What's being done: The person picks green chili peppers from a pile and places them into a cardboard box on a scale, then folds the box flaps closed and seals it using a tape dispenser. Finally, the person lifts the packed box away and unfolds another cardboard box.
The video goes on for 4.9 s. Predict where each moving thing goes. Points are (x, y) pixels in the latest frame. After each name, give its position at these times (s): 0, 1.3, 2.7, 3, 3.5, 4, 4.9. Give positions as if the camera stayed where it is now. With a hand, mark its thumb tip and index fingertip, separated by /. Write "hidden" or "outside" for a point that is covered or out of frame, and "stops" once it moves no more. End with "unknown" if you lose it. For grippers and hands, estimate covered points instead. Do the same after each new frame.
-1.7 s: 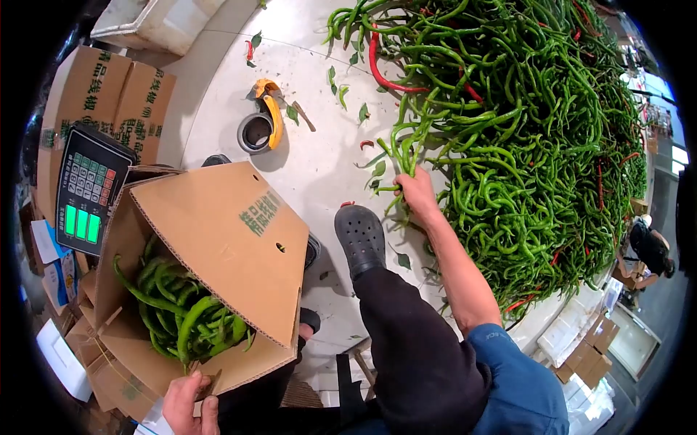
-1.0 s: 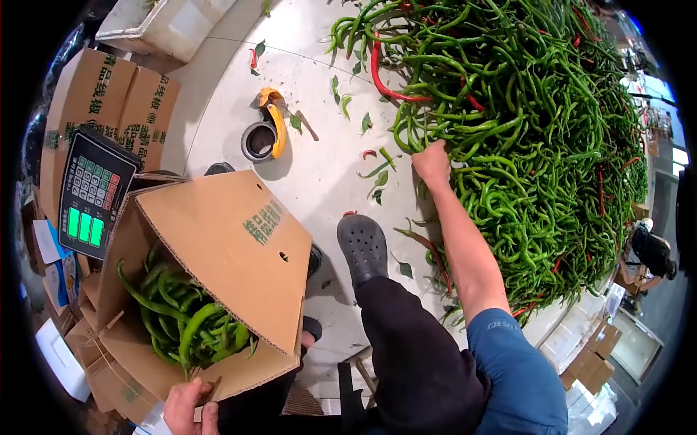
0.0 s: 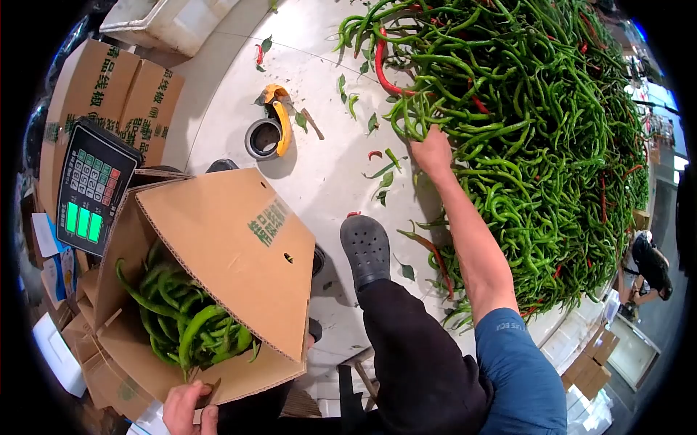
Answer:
open cardboard box of green chilies: (203, 281) (200, 289) (185, 284) stops
bunch of green chili peppers: (415, 117) (452, 181) (156, 327) (156, 327) (154, 326) (160, 333) hidden
left hand: (206, 402)/(200, 379) (212, 413)/(200, 390) outside outside outside outside outside/(312, 430)
right hand: (413, 140)/(427, 132) (454, 219)/(473, 182) (151, 403)/(122, 357) (158, 326)/(119, 266) (166, 330)/(139, 317) (170, 358)/(125, 333) (568, 296)/(598, 239)

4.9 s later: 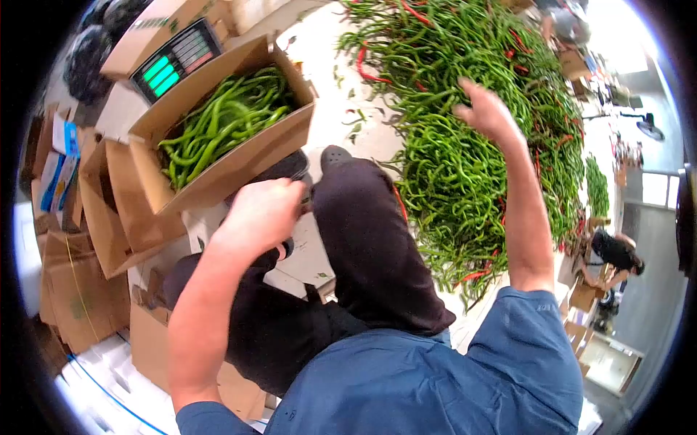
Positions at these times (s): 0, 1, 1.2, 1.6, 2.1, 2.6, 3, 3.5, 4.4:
bunch of green chili peppers: hidden hidden hidden (434, 153) (453, 155) (537, 145) (424, 72) (225, 76) (251, 89)
left hand: (293, 211)/(295, 195) (293, 199)/(301, 180) (310, 192)/(316, 169) (303, 192)/(317, 164) (308, 192)/(316, 167) (318, 192)/(326, 171) (304, 215)/(302, 193) (313, 209)/(310, 200) (302, 210)/(300, 199)
right hand: (455, 107)/(460, 80) (425, 151)/(420, 137) (429, 148)/(426, 141) (445, 160)/(440, 154) (472, 169)/(469, 159) (550, 162)/(554, 153) (470, 89)/(466, 66) (223, 89)/(210, 76) (378, 228)/(378, 224)

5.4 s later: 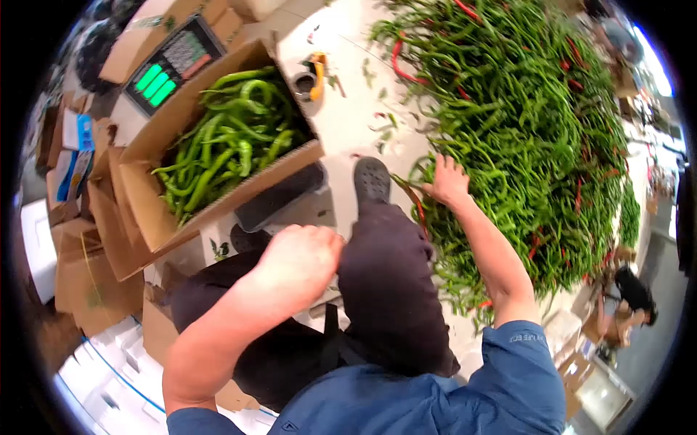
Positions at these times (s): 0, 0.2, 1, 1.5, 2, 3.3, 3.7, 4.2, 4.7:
bunch of green chili peppers: hidden hidden (437, 182) (454, 193) (493, 198) outside (178, 169) (181, 164) (181, 164)
left hand: (322, 264)/(333, 246) (326, 264)/(329, 250) (320, 264)/(321, 251) (320, 255)/(330, 235) (315, 268)/(332, 245) (293, 281)/(282, 263) (310, 284)/(323, 267) (298, 304)/(298, 297) (212, 263)/(202, 243)
right hand: (428, 189)/(442, 157) (430, 184)/(440, 157) (439, 191)/(433, 162) (459, 212)/(469, 184) (501, 223)/(523, 199) unknown

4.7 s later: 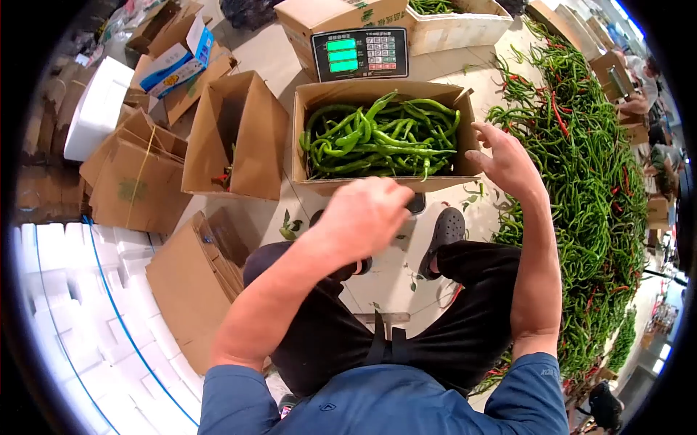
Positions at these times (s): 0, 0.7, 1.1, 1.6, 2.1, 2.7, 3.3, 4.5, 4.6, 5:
bunch of green chili peppers: (348, 130) (360, 124) (357, 116) (354, 127) hidden hidden hidden hidden hidden hidden
bunch of green chili peppers: hidden hidden hidden hidden hidden hidden (533, 267) (545, 290) (556, 294) (604, 269)
left hand: (405, 215)/(405, 197) (364, 141)/(361, 99) (355, 140)/(371, 104) (367, 149)/(377, 109) (374, 150)/(378, 94) (369, 162)/(380, 115) (444, 153)/(459, 118) (465, 247)/(477, 226) (466, 253)/(479, 233) (458, 270)/(471, 246)
right hand: (473, 155)/(477, 125) (480, 165)/(485, 136) (492, 168)/(497, 140) (494, 169)/(498, 143) (496, 170)/(499, 145) (600, 210)/(606, 199) (532, 279)/(545, 268) (554, 303)/(560, 292) (565, 307)/(569, 297) (615, 292)/(617, 273)

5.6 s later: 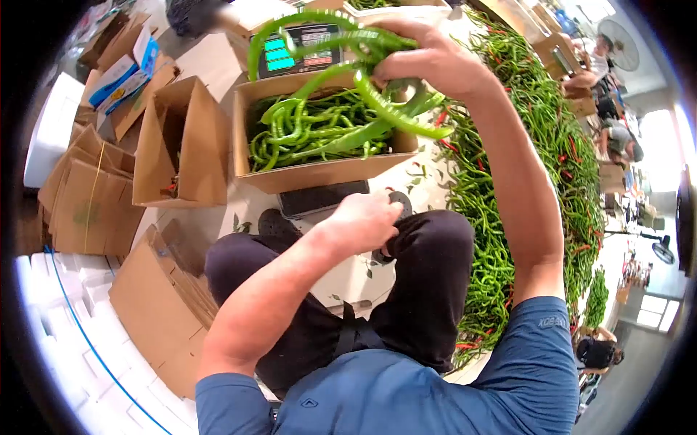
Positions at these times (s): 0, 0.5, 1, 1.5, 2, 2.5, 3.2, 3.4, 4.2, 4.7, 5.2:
open cardboard box of green chilies: (325, 130) (325, 130) (325, 130) (325, 130) (326, 135) (324, 138) (317, 142) (315, 140) (317, 142) (318, 130) (316, 143)
bunch of green chili peppers: (348, 76) (332, 121) (332, 121) (332, 121) (332, 121) (332, 121) hidden hidden hidden hidden hidden
left hand: (392, 234)/(391, 213) (399, 243)/(396, 223) (400, 243)/(397, 224) (301, 128)/(289, 111) (240, 157)/(234, 134) (241, 156)/(238, 162) (231, 152)/(226, 155) (231, 156)/(226, 157) (235, 158)/(230, 162) (217, 156)/(212, 161) (238, 151)/(227, 134)
right hand: (385, 71)/(365, 41) (414, 130)/(414, 106) (421, 139)/(425, 122) (421, 135)/(430, 121) (415, 133)/(410, 103) (407, 137)/(408, 136) (407, 145)/(408, 144) (402, 142)/(403, 144) (404, 144)/(405, 148) (419, 125)/(414, 118) (401, 141)/(403, 135)

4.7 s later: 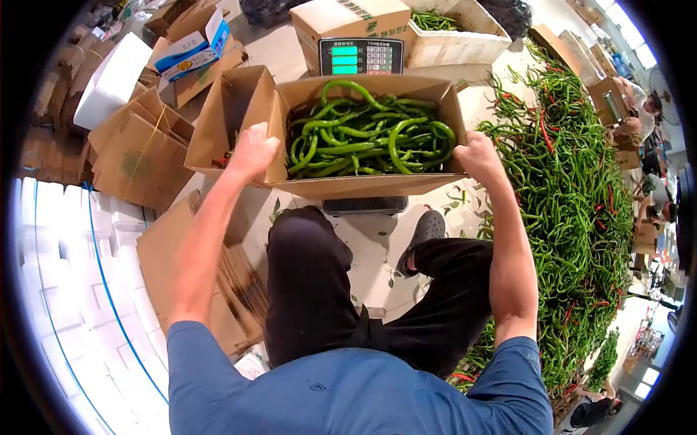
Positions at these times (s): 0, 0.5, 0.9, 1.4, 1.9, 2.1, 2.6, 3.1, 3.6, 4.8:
open cardboard box of green chilies: (368, 136) (365, 148) (364, 146) stops
left hand: (274, 139)/(268, 143) (294, 140)/(287, 123) (372, 137)/(377, 113) (387, 154)/(385, 131) (383, 150)/(379, 132) (384, 150)/(379, 132) (383, 151)/(379, 132) (384, 151)/(379, 133) (396, 178)/(414, 145) (362, 152)/(370, 118)
right hand: (459, 147)/(456, 140) (442, 160)/(445, 155) (429, 142)/(426, 132) (418, 138)/(424, 130) (426, 129)/(426, 118) (430, 136)/(426, 126) (427, 135)/(426, 139) (420, 177)/(420, 168) (414, 180)/(419, 168) (406, 154)/(410, 129)

